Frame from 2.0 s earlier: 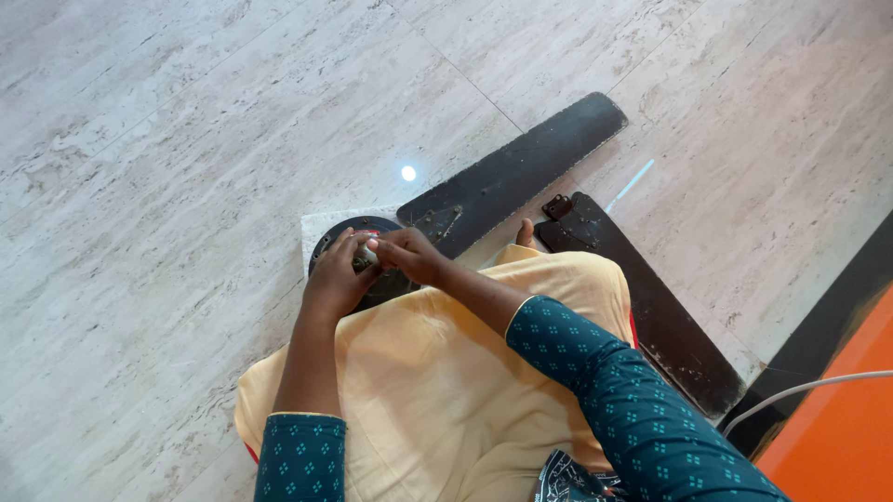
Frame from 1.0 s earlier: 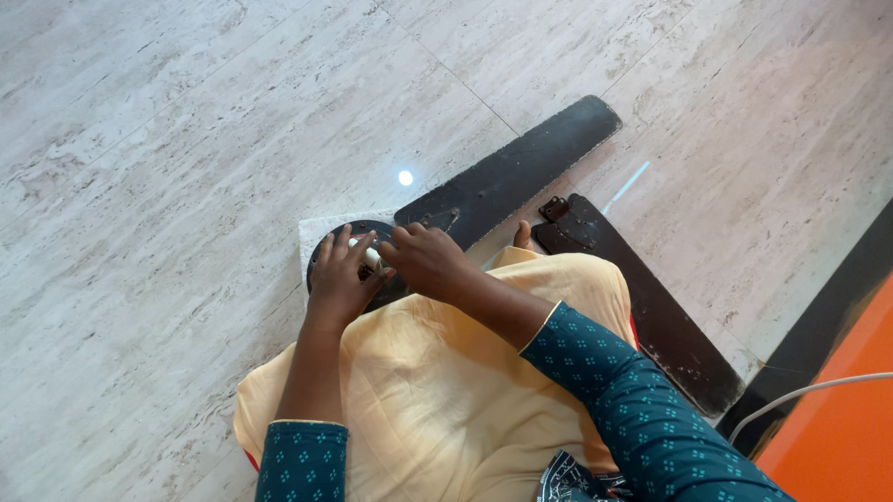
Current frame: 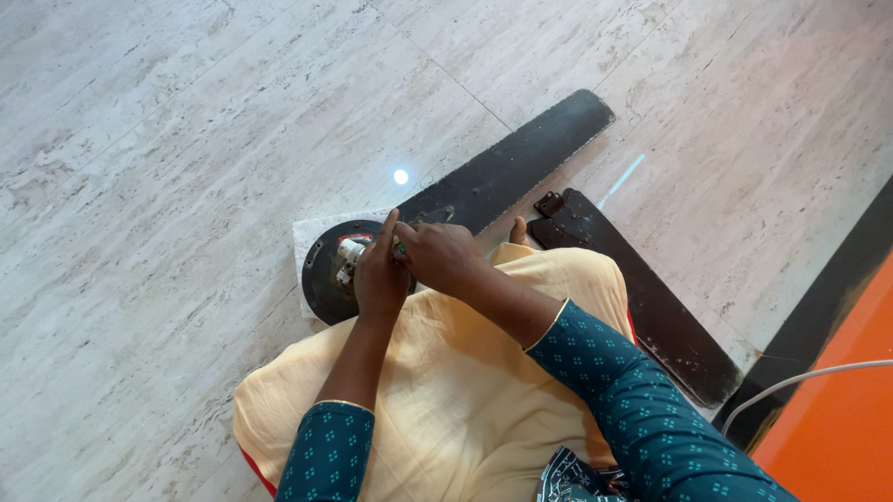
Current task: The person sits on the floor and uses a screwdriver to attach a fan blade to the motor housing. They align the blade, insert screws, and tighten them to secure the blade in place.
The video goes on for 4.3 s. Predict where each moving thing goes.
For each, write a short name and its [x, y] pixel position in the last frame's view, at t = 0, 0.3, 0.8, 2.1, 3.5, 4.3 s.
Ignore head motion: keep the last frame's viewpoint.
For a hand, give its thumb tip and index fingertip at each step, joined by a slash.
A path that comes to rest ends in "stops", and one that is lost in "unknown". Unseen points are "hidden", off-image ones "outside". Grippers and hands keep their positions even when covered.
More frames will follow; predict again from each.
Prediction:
left hand: [400, 251]/[391, 211] [394, 250]/[393, 219] [404, 252]/[389, 214] [398, 258]/[391, 243] [406, 258]/[390, 213] [399, 257]/[384, 209]
right hand: [397, 255]/[407, 236] [394, 254]/[399, 223] [384, 240]/[395, 229] [377, 241]/[377, 223] [386, 251]/[390, 226] [378, 259]/[391, 227]

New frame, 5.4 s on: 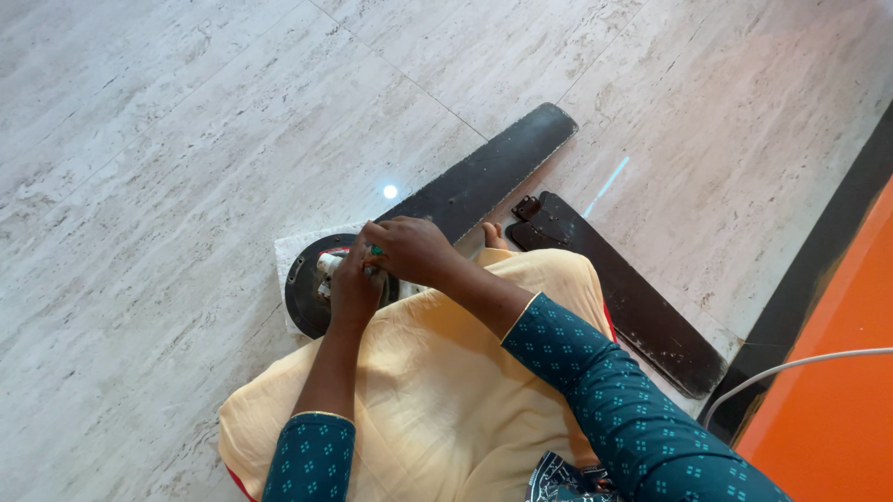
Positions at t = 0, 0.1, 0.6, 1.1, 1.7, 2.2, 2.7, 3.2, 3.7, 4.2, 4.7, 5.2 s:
right hand: [369, 259]/[372, 235] [376, 266]/[368, 232] [370, 278]/[369, 245] [531, 131]/[468, 113] [372, 258]/[372, 240] [386, 262]/[371, 250] [384, 256]/[378, 242] [377, 273]/[365, 252] [392, 256]/[367, 250] [375, 254]/[354, 249] stops

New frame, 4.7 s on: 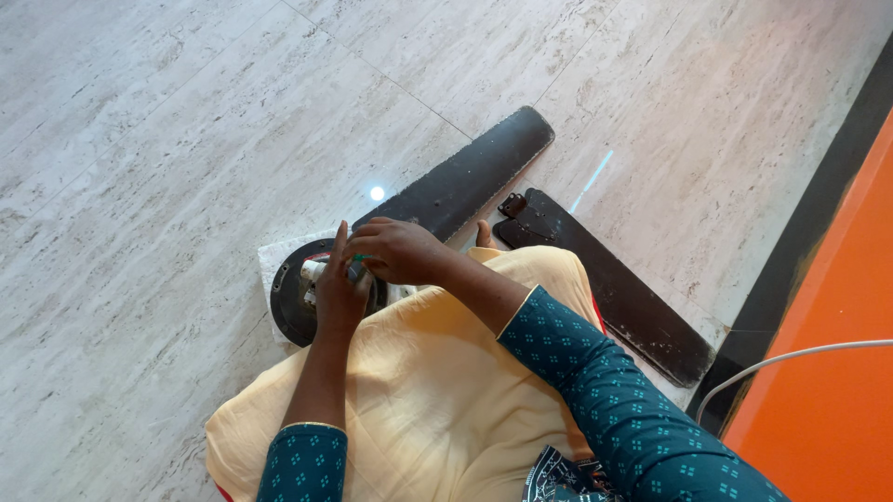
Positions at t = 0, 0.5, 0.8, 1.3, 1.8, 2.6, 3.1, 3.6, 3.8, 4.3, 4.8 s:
green-handled screwdriver: [357, 266] [357, 265] [355, 266] [355, 266] [355, 265] [357, 263] [300, 261] [282, 251] stops
left hand: [373, 273]/[341, 223] [373, 268]/[342, 223] [372, 270]/[342, 224] [372, 269]/[342, 227] [371, 273]/[340, 227] [373, 269]/[341, 225] [320, 261]/[293, 241] [301, 251]/[279, 234] [301, 253]/[278, 235] [304, 255]/[283, 239] [304, 254]/[284, 239]
right hand: [362, 266]/[341, 255] [367, 264]/[343, 256] [359, 264]/[332, 253] [359, 263]/[331, 251] [358, 267]/[336, 251] [367, 264]/[337, 250] [367, 229]/[357, 213] [387, 275]/[388, 264] stops

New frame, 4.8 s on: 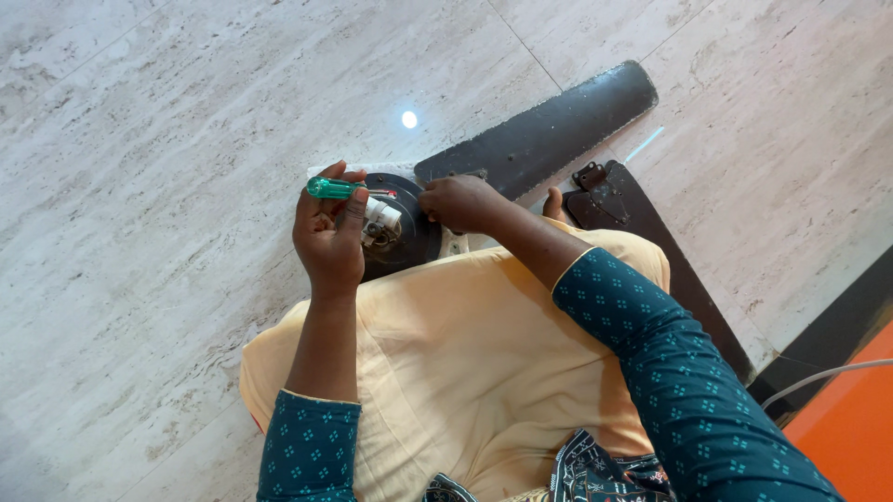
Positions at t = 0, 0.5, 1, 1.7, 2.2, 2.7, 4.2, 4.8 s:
dark fan blade: [537, 141] [537, 141] [541, 141] [555, 150] [567, 139] [604, 211] [604, 225] [604, 225]
left hand: [363, 192]/[342, 168] [363, 195]/[342, 170] [365, 194]/[344, 170] [365, 196]/[347, 172] [367, 195]/[350, 172] [370, 197]/[353, 174] [377, 203]/[362, 181] [375, 205]/[361, 182]
right hand: [430, 216]/[430, 211] [430, 223]/[435, 209] [432, 165]/[423, 160] [480, 146]/[475, 143] [468, 135]/[469, 131] [517, 148]/[524, 139] [516, 165]/[514, 157] [513, 121]/[521, 120]

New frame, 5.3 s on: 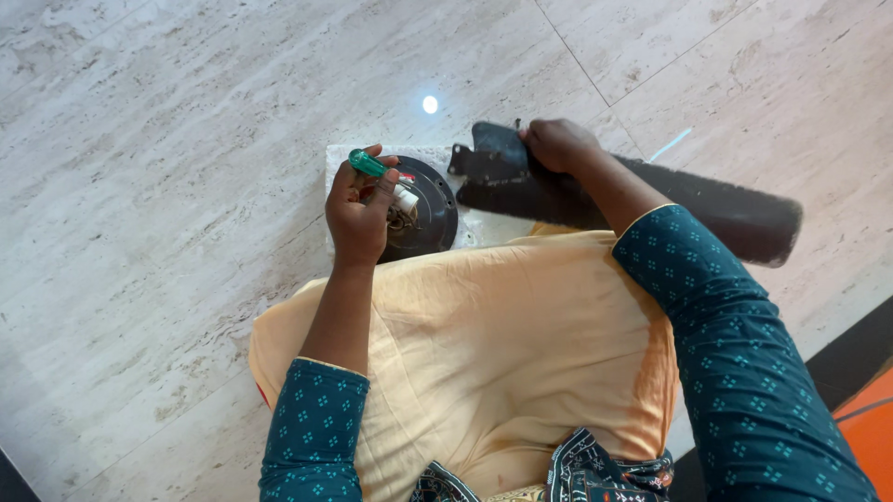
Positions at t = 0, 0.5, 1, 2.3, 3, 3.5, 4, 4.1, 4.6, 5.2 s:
green-handled screwdriver: [374, 167] [375, 165] [372, 167] [475, 175] [496, 160] [532, 145] [487, 191] [479, 200] [468, 214] [465, 223]
dark fan blade: [628, 197] [707, 237] [676, 248] [672, 240] stops
left hand: [394, 174]/[381, 152] [395, 173]/[382, 151] [392, 173]/[379, 153] [443, 201]/[436, 170] [402, 209]/[387, 163] [417, 229]/[370, 149] [407, 243]/[329, 172] stops
right hand: [521, 131]/[535, 141] [683, 131]/[686, 155] [678, 190]/[689, 200] [483, 173]/[488, 155] [503, 131]/[506, 121] [521, 103]/[512, 102] [469, 202]/[465, 183] [463, 213]/[457, 191] [456, 227]/[447, 192] [459, 233]/[452, 193]

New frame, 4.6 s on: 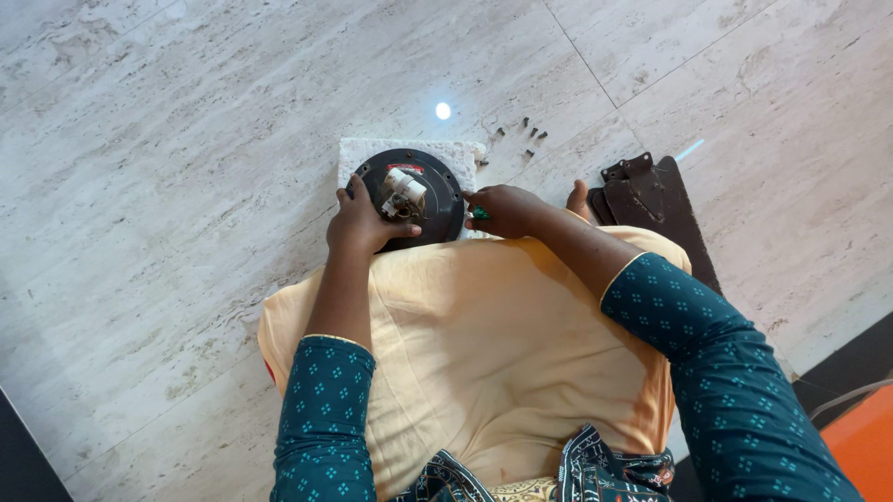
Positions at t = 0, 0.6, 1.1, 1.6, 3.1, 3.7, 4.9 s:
green-handled screwdriver: [480, 213] [477, 222] [474, 225] hidden [529, 209] [533, 203] [478, 191]
right hand: [468, 225]/[461, 192] [471, 232]/[465, 193] [467, 250]/[468, 191] [481, 247]/[497, 216] [481, 241]/[481, 216] [481, 239]/[481, 212] [455, 208]/[470, 183]

